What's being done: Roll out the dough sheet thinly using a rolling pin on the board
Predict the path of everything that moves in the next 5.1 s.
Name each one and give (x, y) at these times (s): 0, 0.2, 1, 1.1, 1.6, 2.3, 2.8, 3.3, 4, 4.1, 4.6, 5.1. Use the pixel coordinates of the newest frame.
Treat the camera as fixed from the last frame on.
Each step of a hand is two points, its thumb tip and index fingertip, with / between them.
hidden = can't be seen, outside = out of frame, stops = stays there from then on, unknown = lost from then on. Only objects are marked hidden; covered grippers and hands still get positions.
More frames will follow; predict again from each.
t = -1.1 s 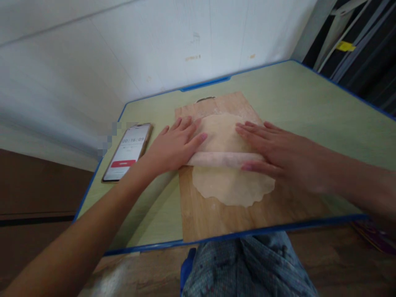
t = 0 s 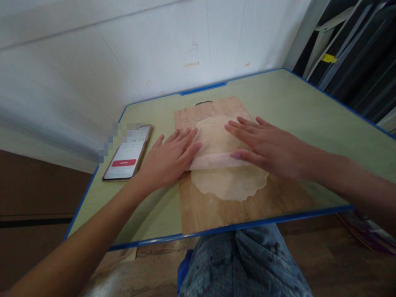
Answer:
wooden rolling pin: (215, 161) (215, 153) (218, 172) (216, 168) (214, 175) (214, 182) (215, 166) (211, 156) (214, 157) (212, 166) (218, 159) (215, 163)
left hand: (196, 142)/(195, 129) (196, 127)/(193, 119) (202, 168)/(200, 146) (199, 158)/(199, 140) (197, 174)/(200, 151) (197, 177)/(195, 150) (200, 146)/(199, 134) (201, 125)/(200, 124) (205, 117)/(204, 123) (201, 130)/(201, 130) (217, 113)/(214, 122) (209, 125)/(206, 125)
right hand: (230, 153)/(224, 128) (228, 140)/(222, 124) (229, 177)/(227, 139) (229, 170)/(227, 136) (227, 191)/(231, 146) (229, 190)/(238, 154) (227, 169)/(234, 139) (229, 158)/(235, 136) (232, 188)/(230, 154) (227, 199)/(229, 159) (240, 191)/(231, 148) (230, 191)/(223, 150)

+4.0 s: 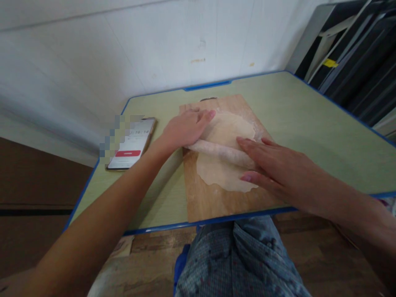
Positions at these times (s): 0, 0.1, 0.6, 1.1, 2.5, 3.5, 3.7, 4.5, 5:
wooden rolling pin: (218, 152) (216, 160) (221, 154) (218, 157) (208, 162) (213, 162) (208, 162) (201, 167) (199, 168)
left hand: (210, 112)/(208, 119) (206, 125)/(204, 126) (222, 109)/(218, 118) (214, 121)/(210, 121) (203, 134)/(205, 127) (209, 128)/(211, 122) (206, 131)/(209, 125) (197, 140)/(201, 128) (196, 144)/(199, 131)
right hand: (236, 180)/(234, 148) (232, 189)/(233, 153) (243, 184)/(235, 143) (233, 183)/(227, 145) (214, 222)/(212, 162) (223, 199)/(220, 155) (219, 210)/(215, 158) (216, 217)/(205, 164) (209, 237)/(200, 166)

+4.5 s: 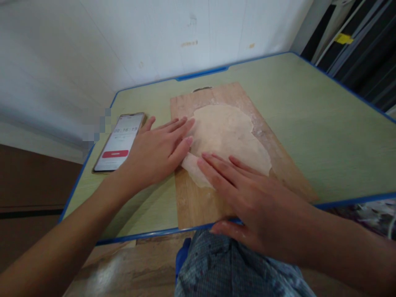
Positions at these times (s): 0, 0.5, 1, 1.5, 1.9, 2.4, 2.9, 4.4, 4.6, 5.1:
wooden rolling pin: (194, 167) (191, 169) (198, 167) (196, 163) (191, 173) (192, 183) (192, 176) (192, 177) (192, 183) (200, 165)
left hand: (188, 137)/(194, 122) (188, 141)/(192, 126) (193, 137)/(197, 123) (193, 136)/(196, 120) (184, 153)/(189, 135) (187, 173)/(192, 150) (190, 162)/(193, 141) (180, 159)/(183, 144) (180, 170)/(186, 150) (192, 133)/(188, 123)
right hand: (211, 221)/(196, 164) (203, 243)/(191, 167) (209, 224)/(204, 158) (214, 187)/(212, 145) (209, 189)/(200, 152) (208, 193)/(198, 160) (209, 178)/(202, 149) (222, 152)/(213, 134) (227, 165)/(216, 134) (228, 146)/(223, 124)

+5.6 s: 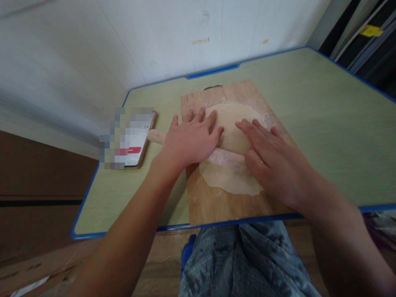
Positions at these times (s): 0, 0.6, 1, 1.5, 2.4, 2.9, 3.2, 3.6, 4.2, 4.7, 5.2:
wooden rolling pin: (212, 155) (212, 166) (207, 176) (203, 181) (220, 163) (200, 161) (216, 169) (199, 165) (219, 166) (218, 168) (232, 154)
left hand: (221, 127)/(215, 112) (204, 143)/(210, 127) (196, 160)/(202, 137) (193, 176)/(200, 152) (196, 212)/(210, 180) (206, 216)/(225, 187) (262, 226)/(264, 194) (238, 230)/(236, 190) (288, 224)/(279, 191) (259, 223)/(270, 197) (205, 201)/(227, 171)
right hand: (247, 150)/(237, 126) (241, 168)/(230, 146) (234, 187)/(222, 162) (230, 193)/(224, 182) (228, 135)/(211, 129) (147, 135)/(139, 120) (188, 129)/(171, 119) (148, 133)/(128, 119) (179, 126)/(161, 111) (186, 132)/(168, 124) (239, 119)/(226, 118)

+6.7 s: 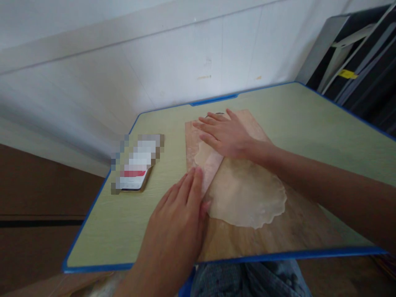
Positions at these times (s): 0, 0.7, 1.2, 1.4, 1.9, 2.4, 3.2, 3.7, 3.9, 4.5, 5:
wooden rolling pin: (210, 168) (217, 159) (193, 160) (191, 161) (202, 155) (217, 150) (221, 159) (222, 159) (221, 158) (221, 159) (225, 144)
thin dough sheet: (237, 175) (235, 167) (231, 173) (228, 173) (233, 170) (234, 170) (231, 176) stops
wooden cutting board: (239, 177) (238, 169) (233, 174) (230, 175) (235, 171) (237, 171) (234, 177) stops
left hand: (205, 200)/(203, 173) (240, 206)/(230, 175) (197, 190)/(194, 158) (191, 187)/(184, 160) (218, 195)/(207, 159) (207, 195)/(210, 167) (204, 159)/(204, 142) (208, 151)/(205, 136) (207, 152)/(201, 128) (207, 154)/(205, 136) (227, 116)/(223, 120)
right hand: (201, 135)/(193, 124) (213, 128)/(204, 125) (170, 128)/(166, 120) (154, 130)/(152, 122) (187, 130)/(185, 129) (254, 163)/(246, 153) (257, 172)/(247, 162) (257, 173)/(248, 159) (257, 172)/(249, 160) (260, 173)/(250, 160) (264, 163)/(255, 150)

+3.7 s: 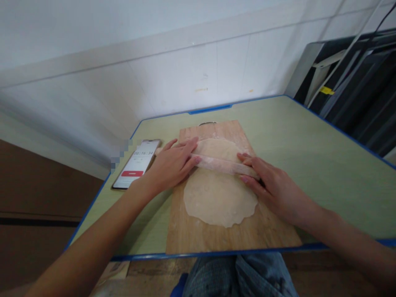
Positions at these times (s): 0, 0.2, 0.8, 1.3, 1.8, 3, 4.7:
wooden rolling pin: (212, 163) (211, 163) (211, 163) (216, 150) (223, 141) (222, 138) (223, 136)
left hand: (199, 155)/(198, 142) (198, 157)/(195, 135) (198, 158)/(198, 142) (218, 125)/(217, 128) (227, 96)/(223, 111) (230, 99)/(224, 111) (228, 119)/(227, 124)
right hand: (241, 175)/(235, 164) (241, 175)/(235, 164) (244, 176)/(236, 165) (247, 167)/(242, 155) (246, 152)/(243, 144) (243, 150)/(233, 143) (242, 152)/(231, 141)

